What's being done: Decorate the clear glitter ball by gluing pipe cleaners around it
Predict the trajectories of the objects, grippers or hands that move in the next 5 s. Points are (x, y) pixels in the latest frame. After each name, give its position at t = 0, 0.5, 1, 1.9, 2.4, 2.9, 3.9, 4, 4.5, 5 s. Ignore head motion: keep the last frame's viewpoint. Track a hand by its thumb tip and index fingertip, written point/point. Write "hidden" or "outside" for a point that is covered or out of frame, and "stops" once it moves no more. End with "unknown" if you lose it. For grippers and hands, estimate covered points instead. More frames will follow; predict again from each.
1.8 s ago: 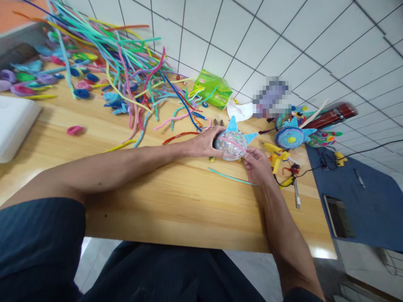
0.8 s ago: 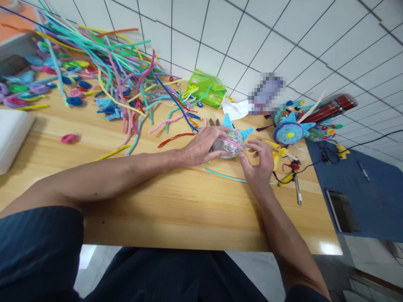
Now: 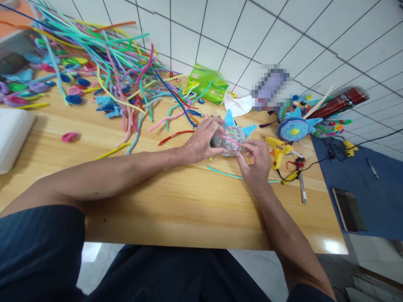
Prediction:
left hand: (226, 151)/(223, 136) (225, 150)/(219, 139) (226, 149)/(218, 138) (228, 156)/(227, 131) (226, 150)/(223, 136) (224, 151)/(221, 135) (222, 151)/(228, 129) stops
right hand: (237, 151)/(238, 145) (237, 150)/(238, 145) (237, 151)/(237, 144) (237, 149)/(238, 143) (237, 150)/(237, 144) (238, 149)/(237, 144) (243, 146)/(242, 145) (242, 147)/(241, 146) (242, 151)/(239, 153) (242, 146)/(240, 149)

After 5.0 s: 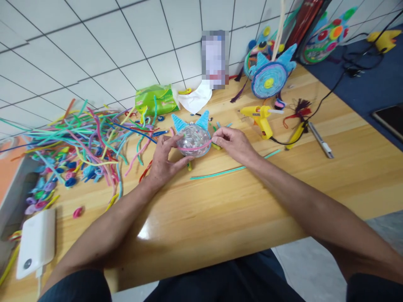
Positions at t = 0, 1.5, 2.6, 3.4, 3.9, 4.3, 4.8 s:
pink pipe cleaner: (205, 146) (206, 144) (207, 143) (216, 139) (210, 142) stops
left hand: (193, 158)/(183, 135) (193, 157)/(177, 136) (187, 142)/(178, 129) (181, 141)/(188, 136) (186, 146)/(186, 133) (190, 147)/(188, 132) (193, 153)/(188, 133)
right hand: (212, 139)/(213, 142) (210, 140)/(211, 138) (210, 140)/(212, 139) (213, 139)/(220, 136) (212, 139)/(219, 136) (210, 140)/(216, 137) (208, 141)/(214, 138)

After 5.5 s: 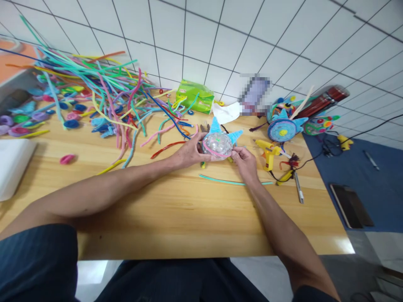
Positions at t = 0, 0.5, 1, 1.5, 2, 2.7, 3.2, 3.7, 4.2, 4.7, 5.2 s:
left hand: (216, 160)/(212, 138) (215, 161)/(212, 138) (216, 162)/(209, 140) (217, 162)/(209, 140) (216, 161)/(209, 140) (215, 161)/(208, 140) (216, 161)/(209, 140) (218, 159)/(209, 139) (214, 155)/(209, 141) (219, 134)/(210, 105) (218, 161)/(237, 123)

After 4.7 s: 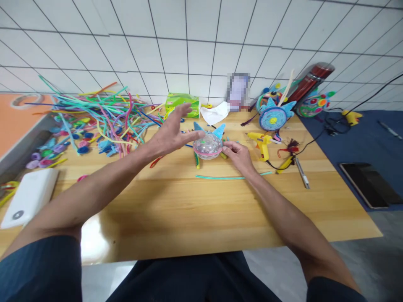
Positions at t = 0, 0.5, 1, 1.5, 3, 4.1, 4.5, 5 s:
clear glitter ball with blue ears: (208, 145) (213, 146) (216, 146) (210, 143) (210, 148) stops
pink pipe cleaner: (217, 154) (218, 155) (225, 155) (223, 149) (231, 154) (229, 160) stops
yellow hot glue gun: (261, 142) (261, 142) (261, 142) (261, 142) (262, 142) (248, 156) stops
left hand: (201, 134)/(191, 111) (210, 160)/(223, 122) (218, 164)/(219, 120) (222, 156)/(206, 117) (222, 162)/(208, 123) stops
right hand: (221, 148)/(220, 146) (222, 148)/(218, 147) (229, 145)/(225, 143) (222, 147)/(220, 146) (260, 151)/(271, 148) (242, 165)/(244, 166) stops

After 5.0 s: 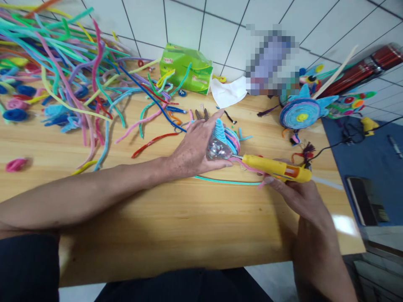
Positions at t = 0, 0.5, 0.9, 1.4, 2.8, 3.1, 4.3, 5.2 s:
pink pipe cleaner: (244, 166) (244, 166) (244, 167) (243, 167) (245, 167) (247, 164) (253, 159) (237, 155)
yellow hot glue gun: (278, 169) (278, 170) (277, 170) (277, 170) (278, 169) (281, 167) (288, 141) (289, 139)
right hand: (263, 177)/(258, 174) (261, 178)/(260, 174) (260, 178)/(259, 174) (262, 176)/(259, 175) (262, 176)/(261, 178) (265, 173)/(264, 172) (291, 148)/(309, 141) (236, 155)/(236, 158)

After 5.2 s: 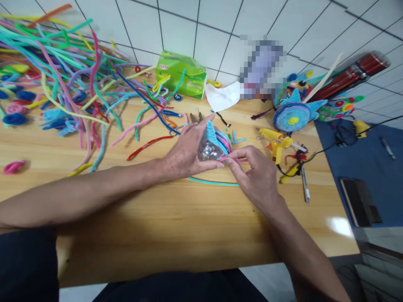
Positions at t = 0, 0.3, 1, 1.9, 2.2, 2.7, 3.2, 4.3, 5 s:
pink pipe cleaner: (229, 157) (226, 157) (228, 158) (227, 159) (227, 160) (225, 161) (222, 159) (218, 157) (218, 158)
left hand: (223, 169)/(218, 116) (223, 170)/(219, 114) (220, 166)/(223, 114) (211, 174)/(226, 122) (218, 170)/(226, 118) (224, 168)/(219, 114) (221, 160)/(211, 110) (213, 149)/(207, 112) (219, 155)/(210, 114)
right hand: (228, 157)/(228, 160) (228, 157)/(228, 161) (230, 157)/(229, 161) (232, 155)/(232, 159) (227, 160)/(229, 163) (226, 160)/(225, 164) (226, 161)/(219, 159) (224, 163)/(215, 160) (224, 162)/(216, 156)

